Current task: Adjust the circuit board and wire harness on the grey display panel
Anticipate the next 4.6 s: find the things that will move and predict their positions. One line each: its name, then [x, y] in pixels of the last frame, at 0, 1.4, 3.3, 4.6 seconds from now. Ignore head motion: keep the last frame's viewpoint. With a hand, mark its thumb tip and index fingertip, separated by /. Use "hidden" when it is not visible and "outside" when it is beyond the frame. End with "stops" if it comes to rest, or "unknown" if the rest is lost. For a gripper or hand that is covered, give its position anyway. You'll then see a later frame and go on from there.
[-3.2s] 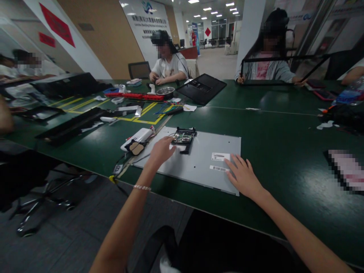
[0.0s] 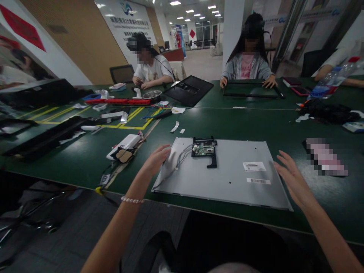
grey display panel: [221, 170] [245, 166] [242, 165] [242, 165]
circuit board in black bracket with wire harness: [204, 149] [204, 149] [239, 159] [238, 160]
left hand: [170, 150]/[171, 146] [204, 154]/[200, 140] [234, 169]/[231, 144] [184, 130]/[184, 132]
right hand: [276, 165]/[280, 152] [297, 164]/[307, 151] unknown

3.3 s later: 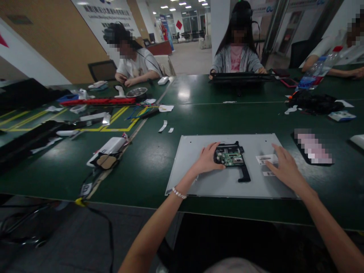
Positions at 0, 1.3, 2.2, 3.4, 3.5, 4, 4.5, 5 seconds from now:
long white tape strip: [163, 126] [163, 126] [163, 126] [163, 126] [163, 126] [163, 125] [204, 141] [206, 154]
small white tape piece: [171, 130] [173, 128] [232, 139] [234, 143] stops
left hand: [225, 168]/[221, 142] [171, 130]/[172, 132] [228, 146]/[231, 140] [182, 137]/[180, 127] [169, 134]/[167, 126] [159, 130]/[161, 130] [191, 143]/[196, 142] [198, 153]/[202, 153]

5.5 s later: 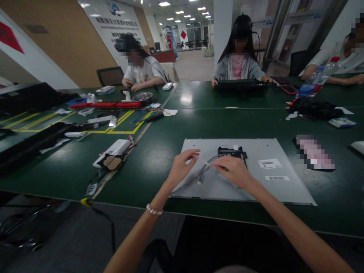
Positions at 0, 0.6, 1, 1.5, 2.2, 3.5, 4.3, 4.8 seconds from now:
grey display panel: [235, 168] [235, 168] [235, 168] [235, 168] [236, 166] [214, 167] [188, 161] [183, 160]
long white tape strip: [205, 162] [204, 164] [205, 163] [207, 164] [211, 165] [157, 152] stops
left hand: [196, 158]/[200, 152] [202, 173]/[208, 166] [204, 175]/[210, 168] [208, 173]/[209, 164] [208, 170]/[209, 161] [274, 201]/[270, 181] [263, 200]/[265, 179] [201, 172]/[201, 159]
right hand: [217, 166]/[210, 167] [212, 175]/[211, 176] [212, 175]/[209, 175] [209, 202]/[209, 179] [294, 173]/[292, 163] [264, 184]/[255, 167] [222, 175]/[218, 162] [215, 175]/[210, 162]

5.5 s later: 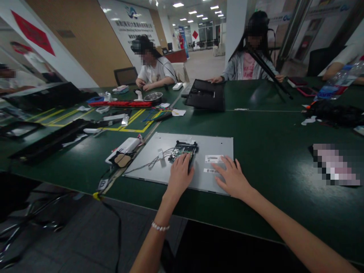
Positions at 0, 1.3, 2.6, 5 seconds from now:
grey display panel: [186, 160] [185, 161] [185, 161] [198, 169]
circuit board in black bracket with wire harness: [183, 152] [180, 146] [176, 145] [176, 145]
long white tape strip: [161, 154] [161, 154] [150, 150] [174, 129]
small white tape piece: [192, 142] [185, 133] hidden [184, 133]
left hand: [191, 167]/[191, 155] [184, 136]/[186, 131] [156, 144]/[155, 144] [157, 146]/[156, 145]

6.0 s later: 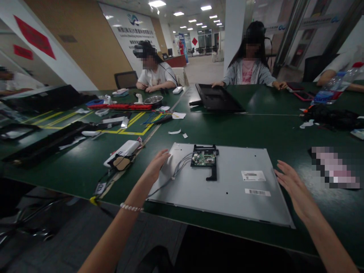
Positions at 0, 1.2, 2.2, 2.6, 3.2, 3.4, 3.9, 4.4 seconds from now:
grey display panel: [219, 178] [241, 181] stops
circuit board in black bracket with wire harness: [204, 158] [204, 158] [225, 159] [231, 164] [233, 165] [235, 166] [238, 168] [238, 171]
left hand: [170, 155]/[170, 151] [191, 162]/[188, 152] [218, 169]/[220, 143] [225, 174]/[227, 148] [229, 176]/[227, 149] [230, 177]/[228, 149] [233, 181]/[231, 150] [217, 159]/[214, 142]
right hand: [279, 172]/[279, 162] [288, 183]/[290, 168] [285, 187]/[284, 174] stops

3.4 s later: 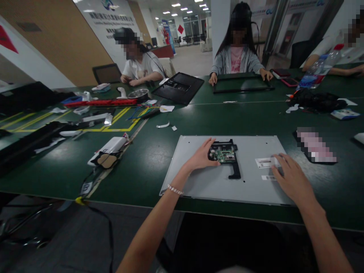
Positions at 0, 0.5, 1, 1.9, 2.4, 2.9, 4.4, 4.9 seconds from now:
long white tape strip: [163, 126] [163, 126] [163, 126] hidden hidden [192, 146] stops
small white tape piece: [174, 128] [174, 128] [174, 128] [174, 128] hidden hidden [238, 144] [229, 142]
left hand: [219, 165]/[216, 139] [222, 168]/[219, 139] [205, 149]/[202, 132] [171, 126]/[171, 127] [174, 127]/[174, 130] [196, 151]/[198, 152] [225, 172]/[226, 156] [221, 171]/[228, 162]
right hand: [273, 168]/[273, 156] [273, 167]/[272, 156] [272, 169]/[272, 158] [272, 170]/[273, 159] [272, 170]/[272, 159] [273, 170]/[273, 158] [238, 144]/[234, 143] [232, 140]/[228, 141]

